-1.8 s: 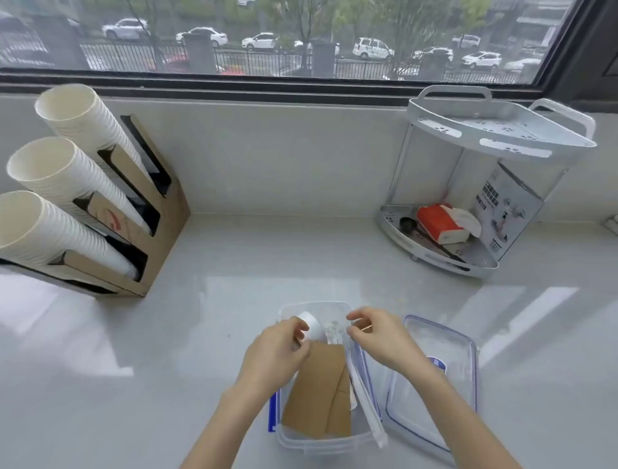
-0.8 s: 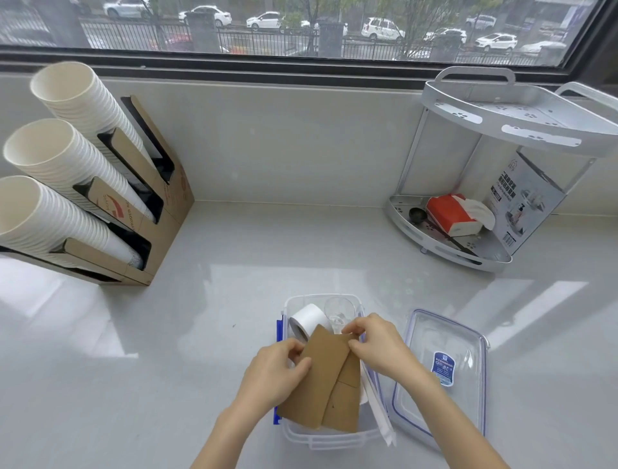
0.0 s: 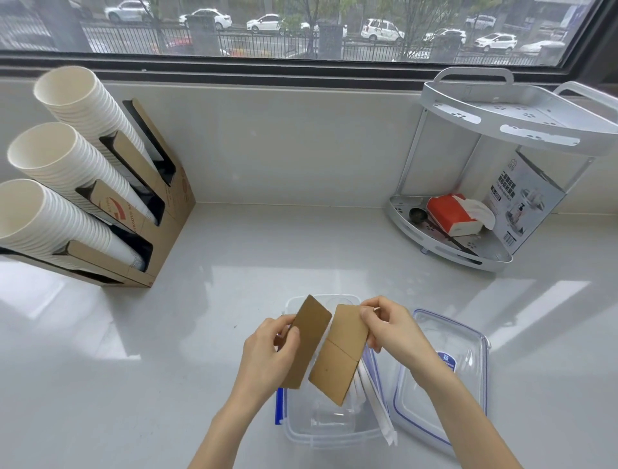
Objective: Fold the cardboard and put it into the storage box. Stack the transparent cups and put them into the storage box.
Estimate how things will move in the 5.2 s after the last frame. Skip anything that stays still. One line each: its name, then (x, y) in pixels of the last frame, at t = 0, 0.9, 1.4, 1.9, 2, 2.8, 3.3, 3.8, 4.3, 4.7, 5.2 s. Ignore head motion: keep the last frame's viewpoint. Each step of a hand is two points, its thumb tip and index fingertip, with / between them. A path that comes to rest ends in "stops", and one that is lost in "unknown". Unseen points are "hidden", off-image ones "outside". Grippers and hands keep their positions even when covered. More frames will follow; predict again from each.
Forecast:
brown cardboard piece: (305, 340) (306, 378) (291, 386) (292, 387) (295, 405) stops
brown cardboard piece: (340, 353) (309, 378) (294, 385) (294, 387) (299, 404) stops
small transparent cup: (341, 315) (341, 315) (341, 315) (341, 315) (341, 314) (344, 312) (345, 301) (331, 315) (317, 340) (297, 338) (293, 338)
small transparent cup: hidden (326, 383) (326, 383) (326, 383) (326, 383) (318, 374) (313, 369) (323, 347) (317, 348) (297, 345) (294, 345)
small transparent cup: (331, 417) (331, 417) (331, 417) (331, 417) (331, 417) (331, 417) (331, 417) (331, 417) (331, 417) (331, 417) (333, 401)
left hand: (293, 320)/(302, 308) (319, 351)/(315, 327) (304, 362)/(298, 348) (304, 353)/(297, 337) (309, 348)/(304, 336) (324, 360)/(319, 356) (324, 356)/(321, 356) (342, 357)/(324, 324) (333, 351)/(314, 312) (314, 345)/(296, 308) (309, 344)/(288, 308)
right hand: (363, 308)/(353, 311) (308, 311)/(300, 315) (297, 343)/(289, 328) (317, 335)/(307, 325) (337, 319)/(327, 310) (350, 317)/(338, 316) (358, 297)/(344, 297) (341, 316)/(326, 320) (318, 348)/(303, 344) (328, 366)/(318, 361) (323, 400)/(314, 385)

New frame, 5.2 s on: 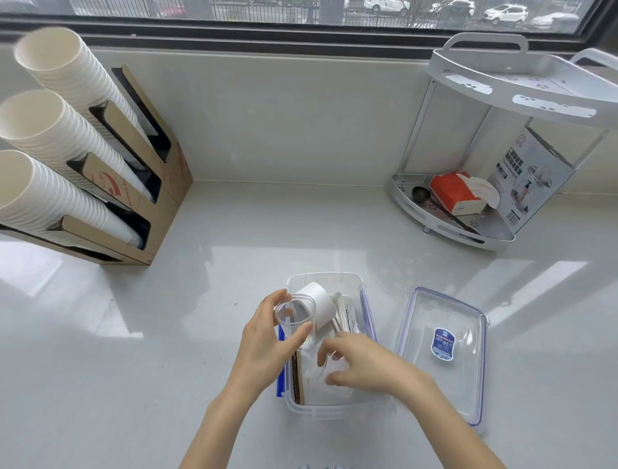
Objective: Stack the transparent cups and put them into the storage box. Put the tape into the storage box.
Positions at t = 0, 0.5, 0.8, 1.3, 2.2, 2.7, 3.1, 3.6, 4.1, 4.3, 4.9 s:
small transparent cup: (295, 314) (302, 315) (312, 321) (316, 323) (317, 380) stops
small transparent cup: (295, 321) (303, 322) (313, 329) (317, 330) (317, 386) stops
small transparent cup: (334, 375) (344, 286) (319, 302) (316, 315) (317, 373) stops
left hand: (310, 320)/(289, 285) (318, 322)/(297, 284) (329, 324)/(312, 288) (332, 322)/(315, 302) (324, 347)/(327, 332) (318, 345)/(318, 324) (314, 316)/(297, 277) (319, 310)/(305, 270) (324, 309)/(308, 270) (324, 310)/(311, 273) (322, 313)/(311, 280)
right hand: (324, 374)/(315, 360) (349, 282)/(354, 274) (320, 303)/(316, 281) (328, 315)/(319, 306) (316, 349)/(321, 355) (326, 332)/(323, 325) (311, 309)/(324, 278) (315, 299)/(325, 276) (328, 293)/(328, 289) (328, 296)/(325, 297) (340, 292)/(335, 278)

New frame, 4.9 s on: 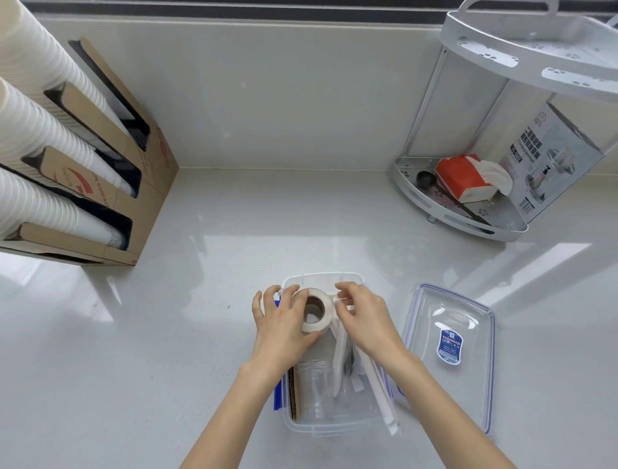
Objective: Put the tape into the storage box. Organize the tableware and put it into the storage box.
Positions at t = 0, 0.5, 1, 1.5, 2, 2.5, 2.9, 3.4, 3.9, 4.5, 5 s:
paper-wrapped straws: (373, 382) (373, 382) (391, 383) (381, 399) (374, 393) (337, 383) (290, 341) (315, 328) (393, 303) (359, 352) (370, 350)
white plastic spoon: hidden hidden (351, 310) (357, 328) (363, 347) (329, 293) (280, 272) (285, 270) (270, 281) (330, 316) (321, 318)
wrapped black plastic fork: (350, 360) (352, 355) (353, 350) (355, 346) (352, 335) (320, 303) (267, 289) (275, 298) (258, 297) (313, 319) (309, 312)
left hand: (321, 319)/(309, 282) (350, 330)/(339, 324) (367, 337)/(349, 332) (380, 348)/(363, 334) (362, 320)/(371, 328) (327, 278)/(339, 290) (270, 258)/(278, 259) (278, 266)/(291, 264) (253, 268)/(262, 268) (329, 288)/(347, 290) (326, 290)/(342, 298)
right hand: (341, 296)/(335, 279) (372, 304)/(368, 288) (377, 313)/(367, 307) (376, 312)/(368, 305) (376, 311)/(367, 306) (338, 298)/(338, 285) (314, 340)/(311, 317) (349, 289)/(341, 282) (436, 249)/(416, 258) (319, 275)/(314, 285) (336, 255)/(341, 280)

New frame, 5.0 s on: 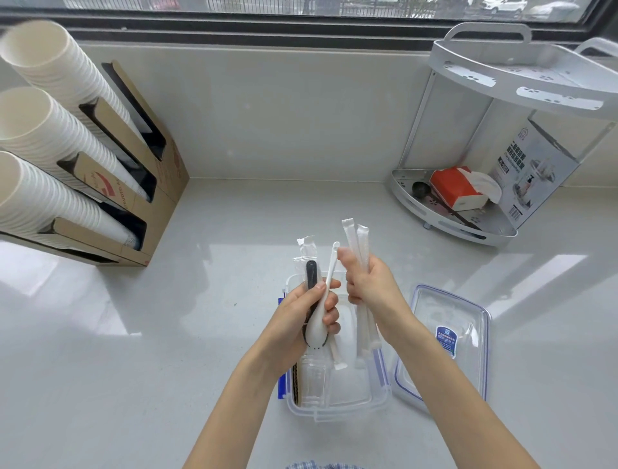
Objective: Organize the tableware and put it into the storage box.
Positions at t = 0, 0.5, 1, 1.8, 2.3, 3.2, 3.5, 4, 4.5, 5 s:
paper-wrapped straws: (362, 288) (361, 293) (363, 295) (368, 290) (348, 335) (348, 356) (346, 356) (346, 363) (354, 364) (364, 360)
white plastic spoon: (323, 305) (328, 300) (333, 293) (290, 290) (293, 294) (289, 299) (289, 298) (293, 300) (293, 298) (324, 319)
wrapped black plastic fork: (312, 295) (321, 296) (324, 295) (293, 295) (297, 299) (294, 303) (294, 302) (297, 303) (297, 303) (318, 312)
left hand: (327, 280)/(342, 286) (334, 280)/(351, 293) (344, 284)/(351, 296) (303, 277)/(316, 281) (306, 280)/(320, 284) (302, 286)/(316, 291) (302, 285)/(315, 291) (306, 286)/(319, 291) (305, 284)/(318, 290) (333, 314)/(343, 302)
right hand: (336, 247)/(341, 270) (331, 254)/(331, 278) (334, 253)/(324, 262) (354, 258)/(349, 269) (340, 298)/(336, 307) (352, 315)/(355, 291) (351, 318)/(358, 283) (342, 359)/(346, 370) (370, 372)/(366, 365) (368, 308)/(357, 299)

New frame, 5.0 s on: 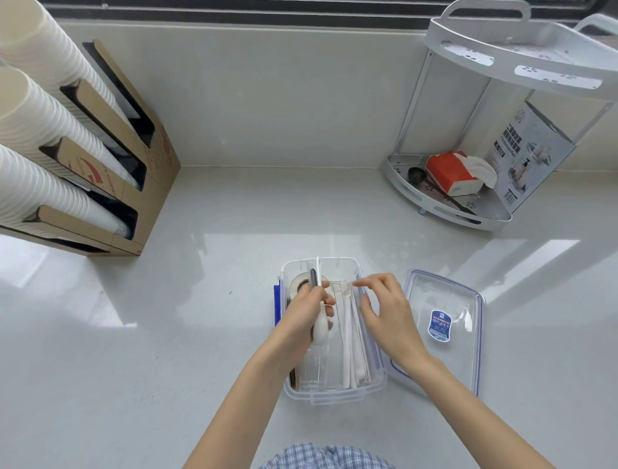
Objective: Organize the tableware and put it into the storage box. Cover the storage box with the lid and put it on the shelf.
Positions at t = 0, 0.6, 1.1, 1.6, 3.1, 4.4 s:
white plastic spoon: (320, 305) (348, 334) (355, 333) hidden hidden hidden
wrapped black plastic fork: (314, 298) (337, 331) (348, 337) (356, 348) hidden hidden
clear lid with blue trim: (439, 332) (439, 332) (439, 332) (439, 332) (413, 295) (327, 322)
left hand: (329, 300)/(338, 288) (347, 327)/(356, 310) (350, 309)/(353, 306) (401, 301)/(404, 288) (368, 293)/(379, 295) (292, 343)/(280, 308)
right hand: (364, 294)/(353, 284) (365, 307)/(361, 287) (366, 306)/(363, 287) (434, 315)/(430, 296) (449, 300)/(451, 275) (364, 327)/(369, 316)

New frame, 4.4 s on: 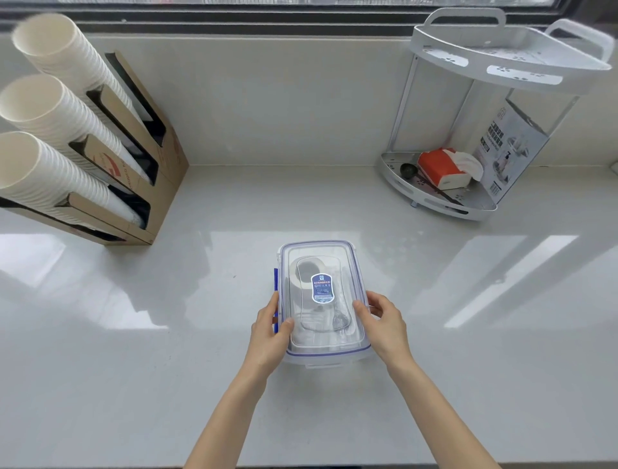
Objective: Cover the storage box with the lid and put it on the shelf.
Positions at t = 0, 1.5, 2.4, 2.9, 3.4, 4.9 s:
clear lid with blue trim: (322, 297) (321, 297) (322, 296) (322, 297) (324, 298) outside
clear storage box with blue latches: (323, 311) (322, 311) (322, 310) (322, 310) (325, 311) (483, 62)
left hand: (289, 314)/(279, 285) (289, 313)/(279, 285) (290, 314)/(280, 297) (289, 313)/(282, 293) (294, 315)/(285, 294) (433, 23)/(429, 44)
right hand: (355, 301)/(360, 293) (359, 300)/(365, 301) (358, 299)/(366, 297) (358, 300)/(366, 297) (359, 302)/(366, 294) outside

